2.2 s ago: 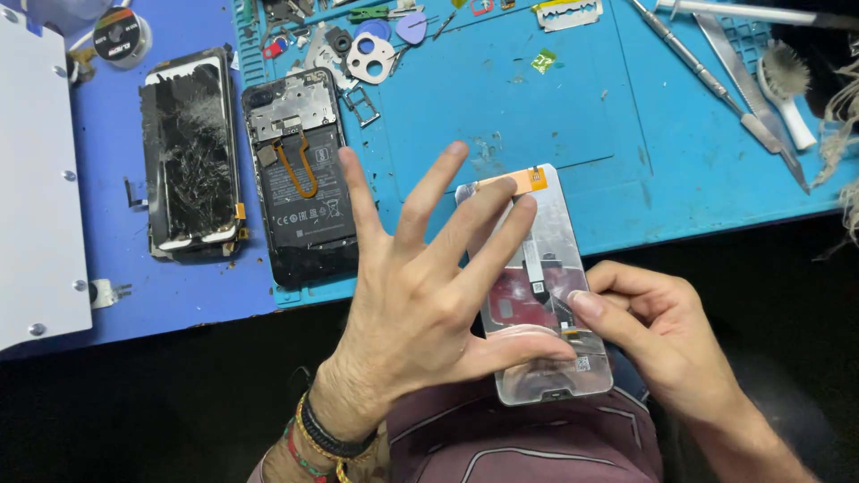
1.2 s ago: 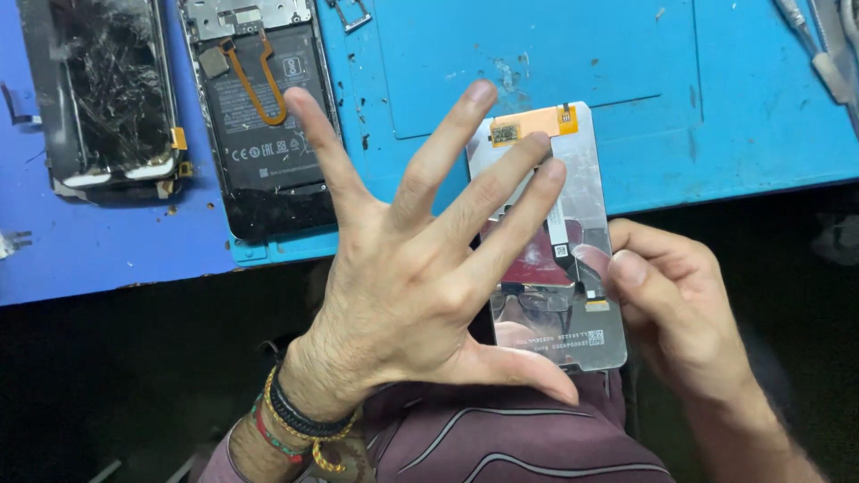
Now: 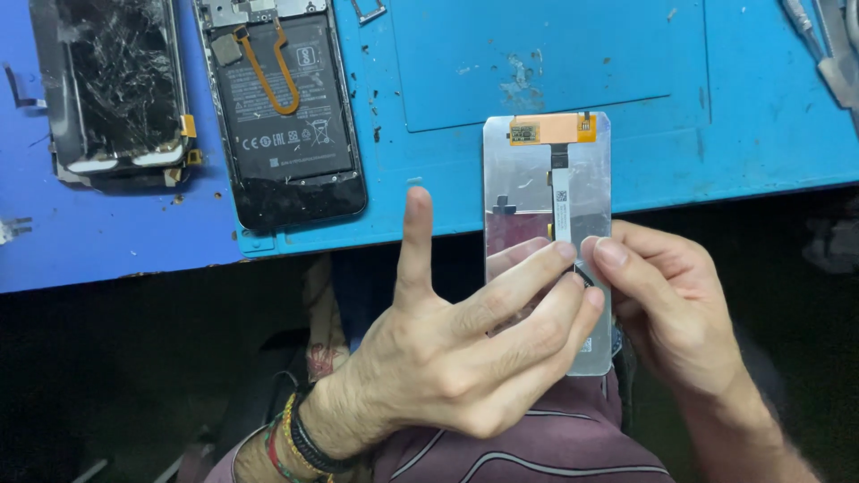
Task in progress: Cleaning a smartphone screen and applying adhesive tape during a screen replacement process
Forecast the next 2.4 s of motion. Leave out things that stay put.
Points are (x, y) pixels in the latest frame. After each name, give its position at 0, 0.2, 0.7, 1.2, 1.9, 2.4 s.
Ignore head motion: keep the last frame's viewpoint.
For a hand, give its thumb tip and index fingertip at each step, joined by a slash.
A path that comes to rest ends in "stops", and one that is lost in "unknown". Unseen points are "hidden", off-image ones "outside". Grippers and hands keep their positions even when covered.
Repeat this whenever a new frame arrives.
silver-backed replacement phone screen: (548, 244) (547, 245) (550, 243) (554, 246) (660, 115) (727, 149)
left hand: (582, 314)/(597, 303) (582, 334)/(597, 317) (561, 361)/(588, 325) (487, 437)/(462, 397) (480, 334)/(473, 292) (765, 199)/outside
right hand: (602, 250)/(575, 275) (591, 253)/(567, 268) (572, 270)/(556, 260) (578, 277)/(560, 254) (652, 184)/(640, 168) (614, 249)/(622, 200)

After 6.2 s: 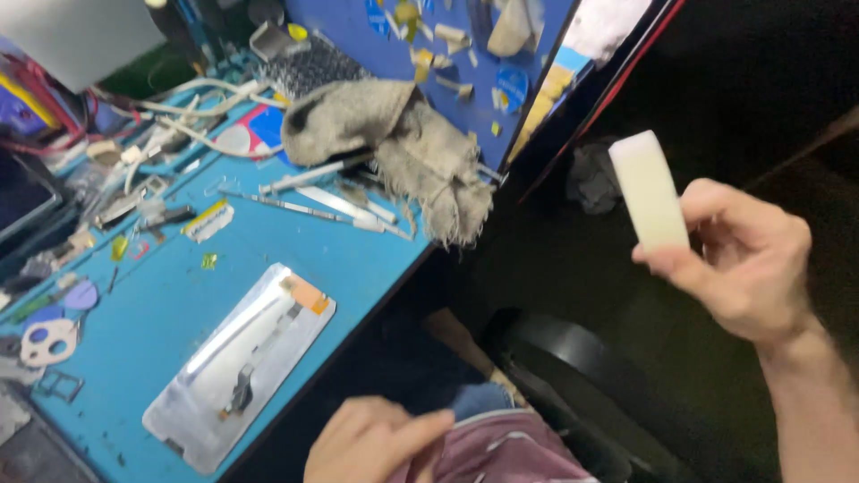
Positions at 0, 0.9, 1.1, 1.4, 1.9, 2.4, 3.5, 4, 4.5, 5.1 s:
roll of cream masking tape: (651, 199) (386, 436) (382, 454) (415, 435) (423, 411) (450, 379) (622, 264) hidden hidden hidden
strip of masking tape: hidden hidden hidden (345, 449) (376, 435) hidden hidden hidden hidden outside
left hand: (434, 448)/(454, 411) (348, 466)/(342, 460) outside (302, 464)/(302, 467) outside/(267, 464) (391, 429)/(386, 422) (408, 446)/(410, 446) (407, 480)/outside outside/(331, 476) outside/(325, 478)
right hand: (639, 243)/(651, 222) outside/(419, 431) outside/(413, 455) (394, 458)/(388, 403) (404, 425)/(396, 423) (432, 399)/(424, 397) (642, 273)/(637, 277) (569, 43)/(582, 48) (504, 368)/(472, 334) outside/(338, 465)

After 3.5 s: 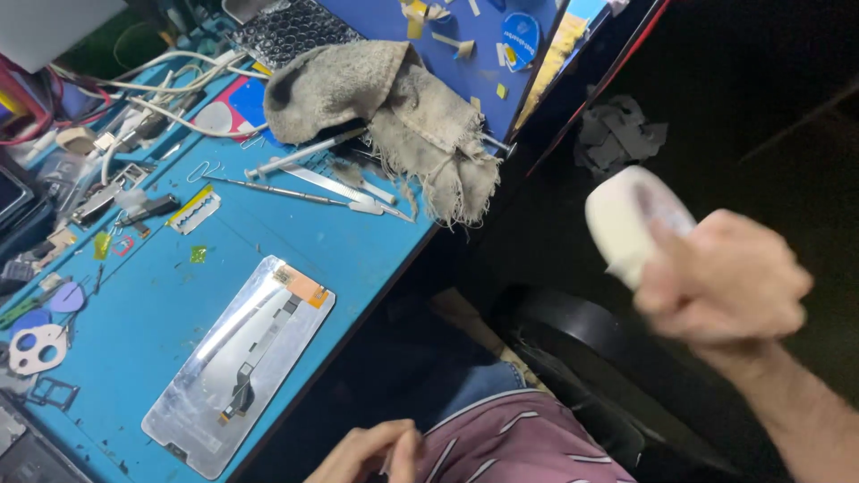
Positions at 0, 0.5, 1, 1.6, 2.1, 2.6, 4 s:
strip of masking tape: hidden hidden hidden (330, 482) (322, 394) (316, 324) (347, 241)
left hand: (417, 426)/(419, 425) (417, 460)/(408, 464) outside/(335, 464) outside/(329, 466) outside (186, 471)/(197, 444) (190, 452)/(215, 442)
right hand: (664, 237)/(658, 241) outside (514, 344)/(479, 310) (340, 472)/(343, 451) outside/(397, 470) (313, 326)/(325, 312) (335, 236)/(343, 227)

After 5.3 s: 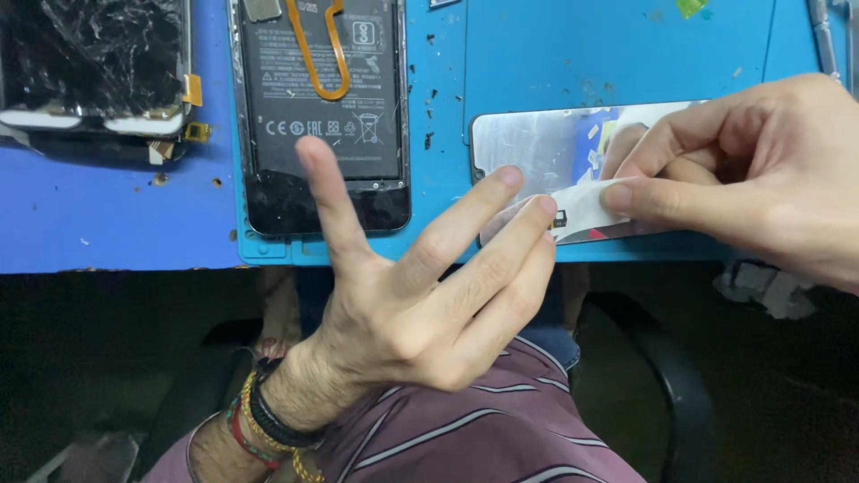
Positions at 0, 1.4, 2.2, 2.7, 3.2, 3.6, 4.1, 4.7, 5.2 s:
left hand: (549, 235)/(542, 248) (594, 294)/(595, 220) (566, 297)/(579, 227) (604, 430)/(582, 224) outside/(592, 211) outside/(589, 212) (632, 449)/(616, 211) (635, 458)/(543, 218) (619, 368)/(574, 206)
right hand: (600, 199)/(630, 212) (592, 199)/(621, 227) (599, 188)/(623, 229) (729, 113)/(733, 114) (577, 376)/(576, 206) (543, 356)/(604, 180) (534, 336)/(605, 181) (533, 325)/(610, 173) (514, 333)/(560, 188)

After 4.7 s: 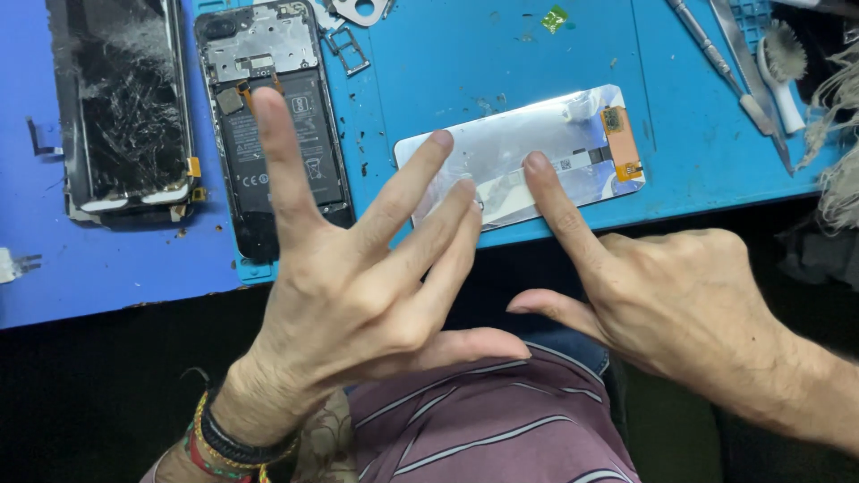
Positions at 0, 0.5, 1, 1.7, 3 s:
left hand: (543, 372)/(470, 206) (528, 306)/(488, 191) (525, 297)/(469, 197) (567, 318)/(491, 178) (437, 414)/(439, 403)
right hand: (514, 308)/(538, 164) (495, 316)/(499, 184) (520, 300)/(535, 167) (540, 291)/(547, 164) (518, 296)/(590, 206)

